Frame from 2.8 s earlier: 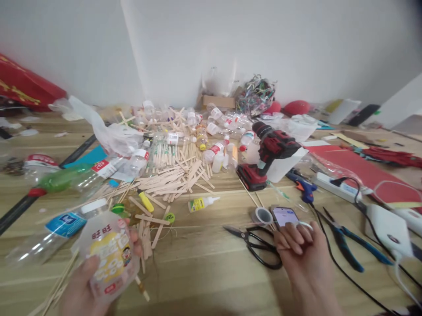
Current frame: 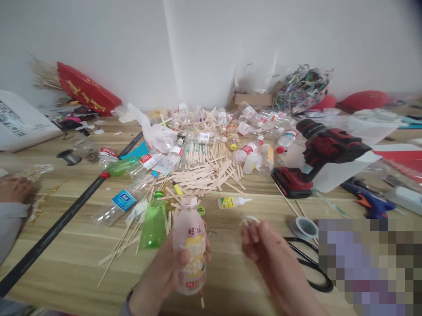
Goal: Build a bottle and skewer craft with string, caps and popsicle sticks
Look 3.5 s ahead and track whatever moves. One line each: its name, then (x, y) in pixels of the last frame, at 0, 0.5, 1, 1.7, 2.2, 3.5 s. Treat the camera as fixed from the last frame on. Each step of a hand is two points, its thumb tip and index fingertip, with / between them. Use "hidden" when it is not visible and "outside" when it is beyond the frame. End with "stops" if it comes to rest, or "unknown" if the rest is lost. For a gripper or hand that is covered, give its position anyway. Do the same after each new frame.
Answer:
pink plastic drink bottle with yellow label: (189, 248) (185, 235) (183, 233) (181, 236) (183, 238) (188, 243)
white plastic ring on a string: (251, 219) (219, 258) (219, 255) (236, 242) (238, 244) (233, 248)
wooden skewer shaft: (202, 298) (209, 269) (213, 259) (212, 258) (217, 265) (219, 267)
left hand: (191, 252)/(204, 226) (183, 230)/(189, 214) (182, 233)/(185, 213) (180, 234)/(182, 216) (181, 234)/(184, 216) (184, 238)/(185, 217)
right hand: (259, 219)/(253, 244) (210, 269)/(207, 272) (219, 250)/(213, 272) (219, 259)/(219, 246) (226, 250)/(222, 233) (223, 261)/(213, 241)

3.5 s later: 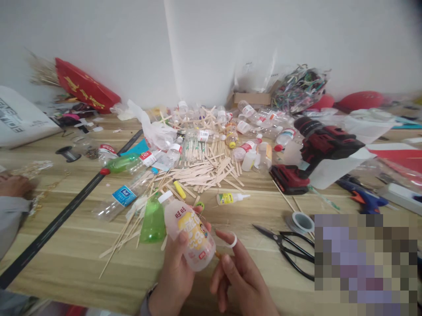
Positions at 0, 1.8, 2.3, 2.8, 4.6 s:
pink plastic drink bottle with yellow label: (189, 233) (200, 241) (166, 236) hidden (188, 234)
white plastic ring on a string: (232, 240) (232, 231) (244, 229) (257, 226) (322, 216)
wooden skewer shaft: (218, 256) hidden hidden hidden (204, 270)
left hand: (185, 228)/(185, 210) (215, 264)/(208, 224) (180, 255)/(177, 229) unknown
right hand: (222, 251)/(213, 234) (241, 219)/(241, 246) unknown

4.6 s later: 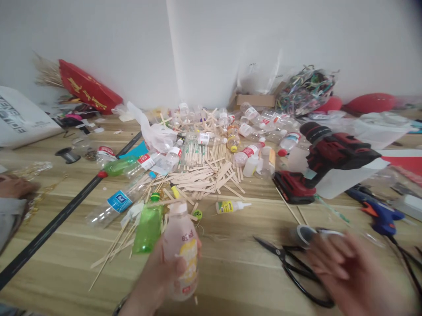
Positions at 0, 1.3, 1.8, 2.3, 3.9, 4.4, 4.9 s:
pink plastic drink bottle with yellow label: (181, 253) hidden hidden (188, 242) (187, 236) (189, 240) (192, 242)
white plastic ring on a string: (331, 233) (267, 225) (224, 242) (224, 242) hidden hidden (208, 218)
wooden skewer shaft: (196, 299) hidden (188, 247) (224, 264) (216, 261) (216, 266) (214, 285)
right hand: (321, 227)/(323, 255) (247, 214)/(246, 221) (192, 256)/(195, 255) (234, 259)/(222, 281) unknown

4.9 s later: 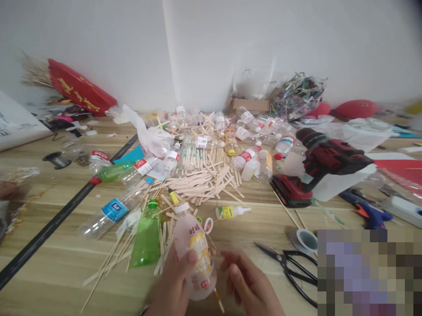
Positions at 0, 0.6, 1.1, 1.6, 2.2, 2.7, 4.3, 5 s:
pink plastic drink bottle with yellow label: (194, 254) (192, 258) (165, 255) (174, 268) (183, 268) (168, 252) (174, 252) (184, 256)
white plastic ring on a string: (208, 226) (215, 250) (298, 262) (301, 245) (247, 250) hidden (314, 238) (250, 249)
wooden skewer shaft: (219, 301) outside (167, 312) hidden hidden (178, 312) (181, 311) (188, 315)
left hand: (192, 246)/(201, 234) (192, 248)/(207, 238) (164, 261)/(182, 240) (173, 268)/(189, 244) (177, 265)/(197, 245) (161, 248)/(181, 232) (167, 248)/(187, 231) (178, 248)/(199, 235)
right hand: (227, 261)/(216, 262) (216, 246)/(211, 246) (284, 252)/(289, 280) (310, 238)/(316, 273) (253, 234)/(263, 266) unknown

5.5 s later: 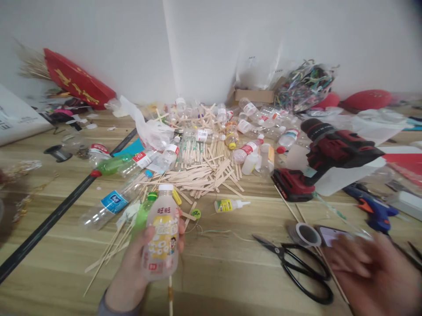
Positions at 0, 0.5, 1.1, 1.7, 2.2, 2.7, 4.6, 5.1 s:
pink plastic drink bottle with yellow label: (162, 234) (180, 242) (184, 249) (175, 236) (172, 238) (172, 240) (187, 236) (204, 222)
white plastic ring on a string: (254, 233) (258, 227) (265, 226) (265, 226) (265, 226) (265, 226) (203, 214) (215, 200)
wooden skewer shaft: (170, 297) (193, 301) (200, 308) (205, 266) (204, 266) (204, 274) (213, 275) (225, 265)
left hand: (155, 230)/(178, 217) (170, 231)/(195, 219) (178, 239)/(199, 222) (176, 230)/(181, 220) (169, 230)/(176, 218) (168, 232)/(175, 217) (186, 227)/(187, 210) (199, 208)/(206, 201)
right hand: (343, 227)/(344, 266) (251, 225)/(259, 238) (210, 245)/(208, 259) (205, 275)/(214, 285) (208, 270)/(211, 289) (212, 267)/(206, 295) (216, 271)/(205, 304) unknown

